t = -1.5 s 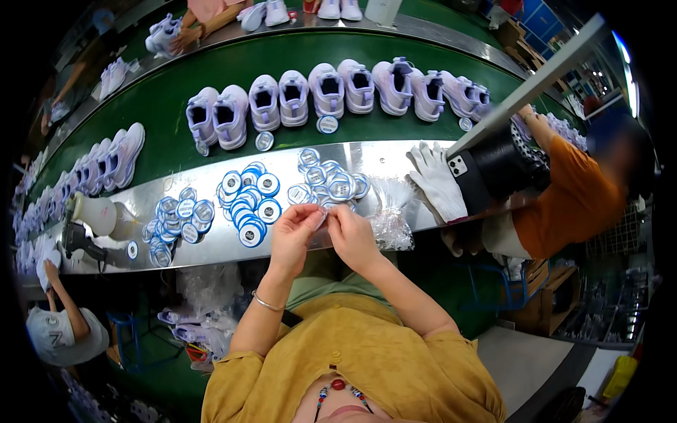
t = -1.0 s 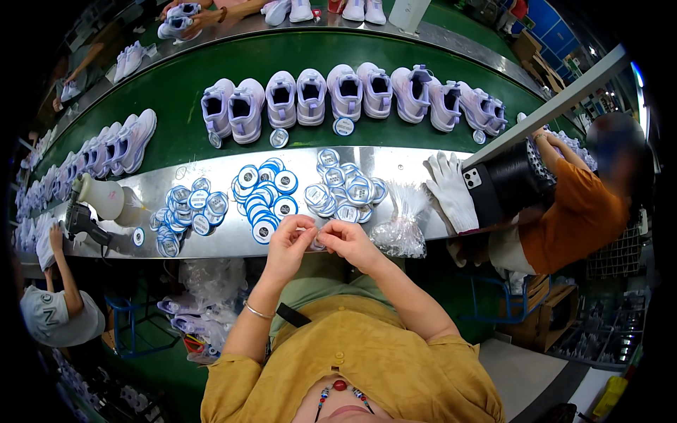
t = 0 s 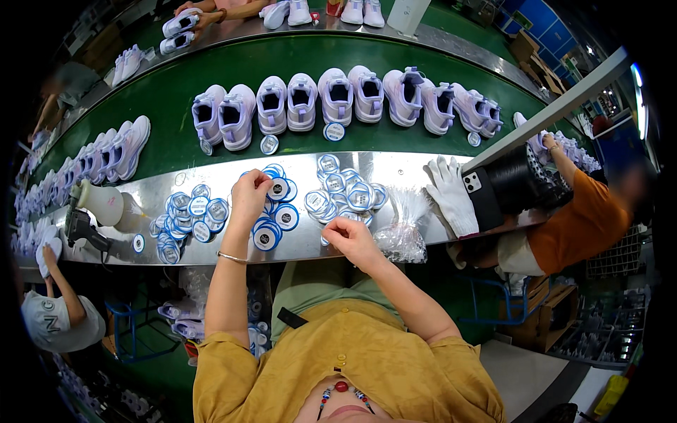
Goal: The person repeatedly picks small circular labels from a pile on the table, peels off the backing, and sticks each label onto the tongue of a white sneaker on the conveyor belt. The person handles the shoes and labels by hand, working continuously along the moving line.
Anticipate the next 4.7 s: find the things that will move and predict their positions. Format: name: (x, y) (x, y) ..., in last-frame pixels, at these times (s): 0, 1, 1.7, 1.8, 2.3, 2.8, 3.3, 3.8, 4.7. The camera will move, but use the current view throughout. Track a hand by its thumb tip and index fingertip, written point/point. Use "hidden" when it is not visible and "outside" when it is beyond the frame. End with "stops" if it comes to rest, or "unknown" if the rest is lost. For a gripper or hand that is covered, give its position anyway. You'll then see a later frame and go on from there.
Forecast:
white and lavender sneaker: (403, 95) (403, 95) (403, 95) (403, 95) (403, 95) (403, 95) (413, 105) (415, 104) (418, 99)
round silver tag with blue rim: (326, 239) (364, 234) (349, 215) (349, 214) (390, 195) (444, 140) hidden hidden (442, 126)
round blue and white tag with black center: hidden (304, 180) (350, 197) (351, 195) (390, 182) (444, 140) hidden hidden (442, 126)
clear plastic loop fastener: (323, 231) (368, 226) (366, 197) (367, 196) (402, 176) (448, 127) (451, 116) (440, 120) (449, 106)
left hand: (270, 182)/(266, 184) (317, 180)/(313, 186) (348, 190)/(348, 189) (351, 189)/(352, 188) (401, 178)/(399, 176) (448, 116)/(447, 118) (440, 112)/(434, 112) (436, 117)/(435, 120) (450, 111)/(449, 113)
right hand: (324, 233)/(325, 236) (369, 228)/(369, 231) (371, 195)/(375, 201) (372, 194)/(376, 200) (408, 185)/(406, 182) (453, 132)/(451, 130) (457, 126)/(458, 123) (448, 127)/(448, 123) (454, 104)/(451, 103)

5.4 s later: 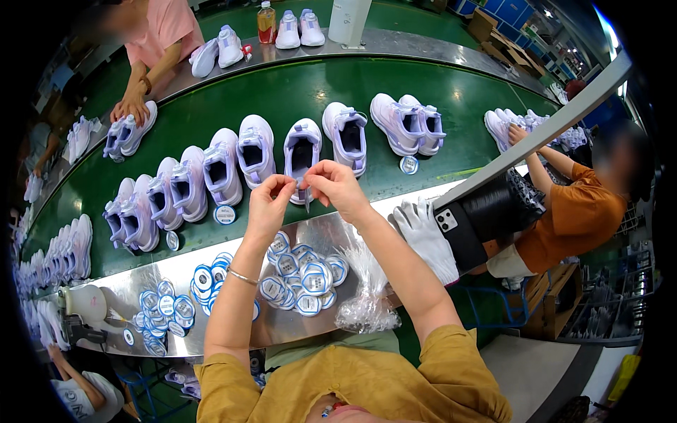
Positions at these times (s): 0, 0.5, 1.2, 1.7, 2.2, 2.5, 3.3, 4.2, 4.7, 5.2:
white and lavender sneaker: (303, 154) (298, 154) (290, 156) (282, 157) (278, 166) (275, 166) (276, 164) (268, 167) (258, 170) (249, 173)
round silver tag with blue rim: (308, 204) (302, 206) (292, 210) (284, 211) (276, 217) stops
round blue and white tag with black center: (308, 204) (303, 206) (293, 210) (285, 211) (281, 213) (281, 213) hidden hidden hidden hidden
clear plastic loop fastener: (299, 182) (291, 183) (284, 182) (277, 183) hidden hidden hidden hidden hidden hidden
left hand: (294, 184)/(295, 183) (289, 187)/(290, 185) (284, 190)/(282, 175) (279, 192)/(278, 179) (257, 165)/(253, 149) (258, 167)/(260, 154) (273, 170)/(276, 161) (270, 179)/(272, 170) (258, 184)/(256, 170) (251, 187)/(250, 177)
right hand: (307, 176)/(306, 175) (296, 184)/(295, 183) (289, 194)/(288, 185) (282, 190)/(281, 180) (298, 157)/(296, 142) (292, 162)/(288, 159) (279, 149)/(269, 143) (265, 159)/(256, 135) (258, 162)/(253, 136) (246, 171)/(241, 144)

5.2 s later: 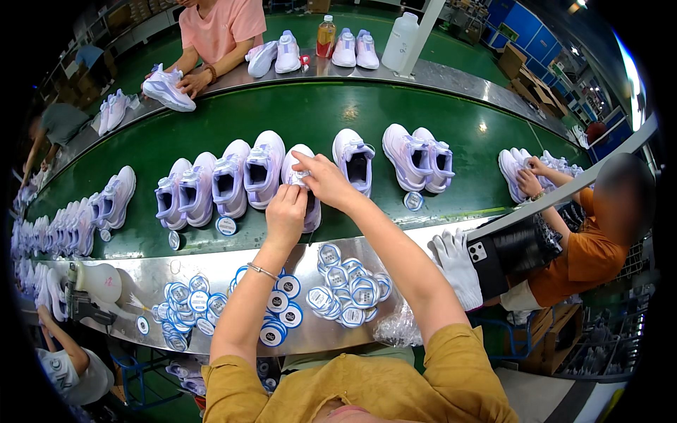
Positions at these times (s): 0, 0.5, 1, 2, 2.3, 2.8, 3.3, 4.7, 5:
white and lavender sneaker: (353, 162) (353, 162) (353, 162) (351, 175) (354, 182) (343, 183) (340, 184) (320, 184) (316, 185)
left hand: (303, 200)/(304, 190) (300, 203)/(301, 191) (292, 200)/(296, 191) (333, 192)/(325, 178) (343, 183)/(330, 164) (334, 182)/(342, 168) (337, 189)/(342, 179) (317, 196)/(323, 185) (313, 196)/(319, 185)
right hand: (299, 183)/(298, 157) (298, 182)/(296, 155) (291, 180)/(298, 166) (344, 198)/(349, 199) (365, 182)/(374, 167) (359, 186)/(355, 181) (349, 168)/(342, 161) (319, 177)/(318, 147) (316, 178)/(314, 148)

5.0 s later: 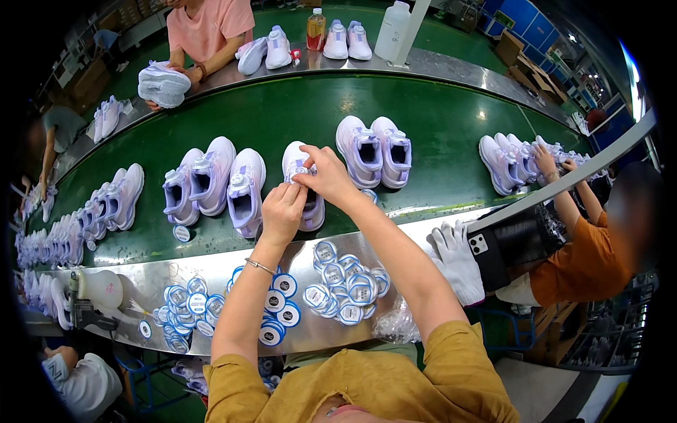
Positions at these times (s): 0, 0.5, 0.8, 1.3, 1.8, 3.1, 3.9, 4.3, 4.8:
white and lavender sneaker: (304, 185) (298, 185) (296, 187) (288, 192) (282, 191) (272, 233) stops
round silver tag with blue rim: hidden hidden hidden hidden hidden hidden (391, 332) (373, 325) (367, 329)
clear plastic loop fastener: hidden hidden hidden hidden hidden (434, 285) (476, 307) (381, 324) (377, 322)
left hand: (300, 198)/(306, 186) (294, 199)/(298, 187) (293, 200)/(296, 187) (285, 206)/(287, 193) (277, 203)/(280, 193) (448, 343)/(451, 324) (428, 348)/(434, 337) (372, 333)/(363, 321) (370, 334)/(365, 322)
right hand: (303, 178)/(301, 146) (295, 179)/(293, 149) (295, 178)/(293, 151) (282, 184)/(289, 163) (274, 184)/(283, 166) (435, 284)/(438, 285) (483, 305)/(480, 304) (383, 331)/(386, 319) (379, 325)/(382, 320)

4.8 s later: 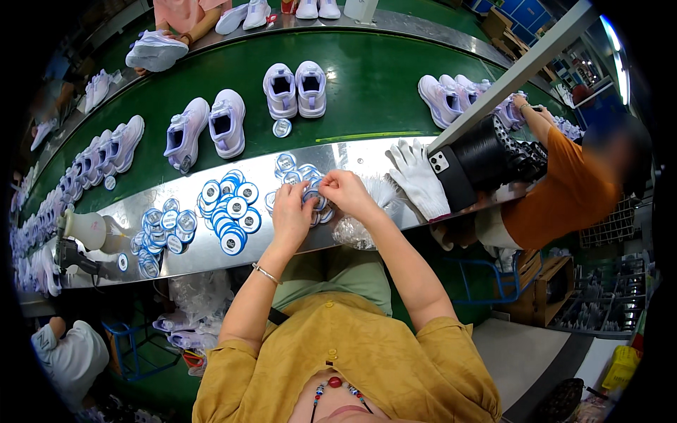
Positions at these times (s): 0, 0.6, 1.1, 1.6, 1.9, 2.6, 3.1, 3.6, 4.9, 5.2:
round silver tag with blue rim: (311, 197) (292, 192) (284, 196) (283, 199) (282, 215) (242, 245) (237, 235) (222, 232) (124, 245) (132, 234)
round blue and white tag with black center: hidden hidden hidden hidden (230, 210) (230, 210) (225, 210) (234, 215) (138, 239) (142, 231)
clear plastic loop fastener: (319, 187) (311, 193) (304, 190) (292, 195) (284, 206) (237, 239) (226, 225) (220, 215) (118, 237) (124, 220)
left hand: (313, 200)/(307, 185) (290, 190)/(292, 187) (282, 195)/(284, 189) (280, 199)/(285, 193) (273, 208)/(280, 203) (222, 235)/(220, 231) (210, 214)/(204, 206) (217, 219)/(215, 219) (116, 235)/(120, 238) (120, 218)/(123, 220)
right hand: (322, 188)/(326, 187) (315, 194)/(318, 193) (306, 191)/(311, 191) (297, 192)/(302, 193) (288, 210)/(288, 208) (237, 240)/(242, 242) (227, 226)/(234, 227) (220, 216)/(226, 220) (154, 252)/(164, 252) (171, 234)/(169, 229)

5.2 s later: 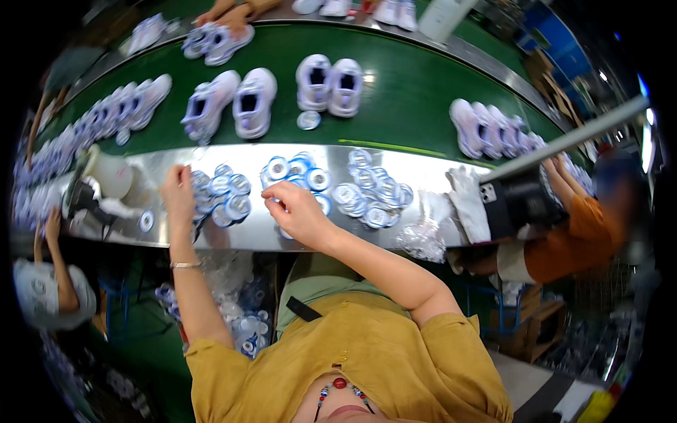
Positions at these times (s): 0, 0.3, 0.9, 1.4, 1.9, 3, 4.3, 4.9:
round silver tag with blue rim: hidden hidden hidden hidden (426, 183) (410, 191) (389, 204) (371, 220)
clear plastic loop fastener: hidden hidden hidden (462, 172) (487, 173) (430, 201) (396, 199) (372, 207)
left hand: (184, 168)/(185, 171) (218, 158)/(212, 149) (455, 221)/(463, 208) (457, 229)/(461, 207) (449, 214)/(455, 199) (411, 185)/(406, 186) (382, 198)/(383, 201) (369, 212)/(367, 211)
right hand: (272, 201)/(268, 195) (436, 163)/(434, 158) (460, 178)/(459, 177) (469, 168)/(467, 168) (490, 174)/(485, 176) (433, 202)/(432, 205) (398, 201)/(397, 202) (377, 212)/(373, 215)

